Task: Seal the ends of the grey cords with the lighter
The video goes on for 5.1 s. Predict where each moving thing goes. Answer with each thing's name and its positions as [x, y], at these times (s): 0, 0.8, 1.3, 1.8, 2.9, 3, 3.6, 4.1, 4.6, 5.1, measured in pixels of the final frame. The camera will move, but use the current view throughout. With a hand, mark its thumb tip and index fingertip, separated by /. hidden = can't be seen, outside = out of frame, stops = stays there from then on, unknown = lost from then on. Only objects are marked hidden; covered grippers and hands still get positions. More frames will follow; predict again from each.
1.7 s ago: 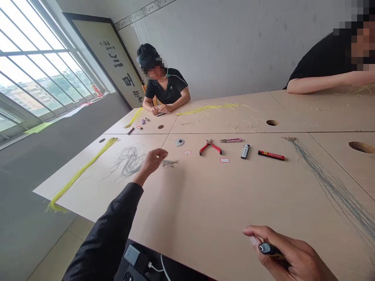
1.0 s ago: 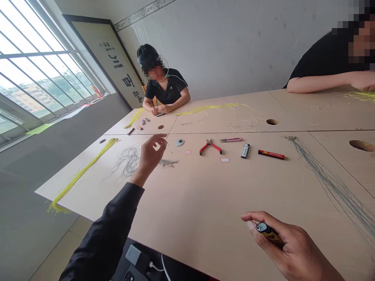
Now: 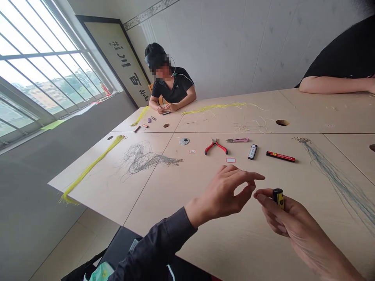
black and yellow lighter: [279, 200] hidden hidden [310, 182] [269, 173] [271, 172] [264, 174] stops
thin grey cord: [196, 171] [268, 184] [248, 182] [192, 208] [180, 206] stops
left hand: [254, 187]/[265, 181] [246, 181]/[260, 175] [192, 176]/[197, 169] [178, 178]/[179, 172] [249, 171]/[249, 174] [249, 171]/[248, 174] [250, 170]/[252, 173] [249, 169]/[247, 174] stops

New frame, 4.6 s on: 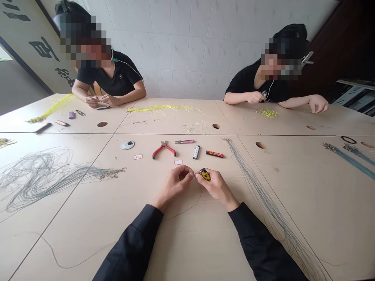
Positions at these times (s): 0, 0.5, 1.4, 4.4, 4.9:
left hand: [193, 173]/[192, 176] [193, 174]/[192, 177] [194, 179]/[195, 181] [113, 168]/[118, 166] [111, 163]/[111, 164]
right hand: [196, 175]/[198, 180] [196, 175]/[196, 179] [199, 173]/[207, 185] unknown

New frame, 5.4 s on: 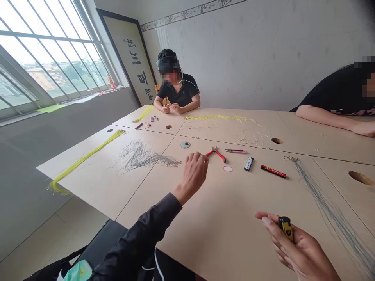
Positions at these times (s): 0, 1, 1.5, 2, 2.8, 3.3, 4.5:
black and yellow lighter: [286, 229] [286, 220] [287, 218] [288, 215] [260, 187] stops
thin grey cord: [167, 158] [198, 181] [236, 194] [220, 206] [242, 218] stops
left hand: [206, 161]/[207, 163] [256, 208]/[256, 205] [212, 184]/[214, 185] [196, 195]/[209, 192] [242, 183]/[247, 183] [244, 184]/[247, 181] [244, 184]/[244, 185]
right hand: [262, 214]/[254, 213] [263, 212]/[268, 222] unknown

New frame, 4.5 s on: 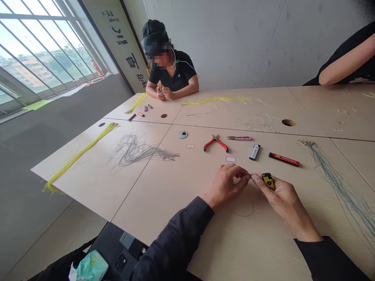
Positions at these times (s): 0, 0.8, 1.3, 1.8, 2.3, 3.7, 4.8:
thin grey cord: [244, 215] [242, 214] [240, 211] [239, 209] [242, 214] stops
left hand: [249, 178]/[248, 179] [246, 174]/[246, 176] [245, 173]/[245, 176] [244, 172]/[248, 172] [238, 176]/[245, 181] [246, 174]/[247, 177] [251, 176]/[251, 178]
right hand: [252, 178]/[256, 185] [253, 177]/[250, 177] [256, 174]/[256, 179] stops

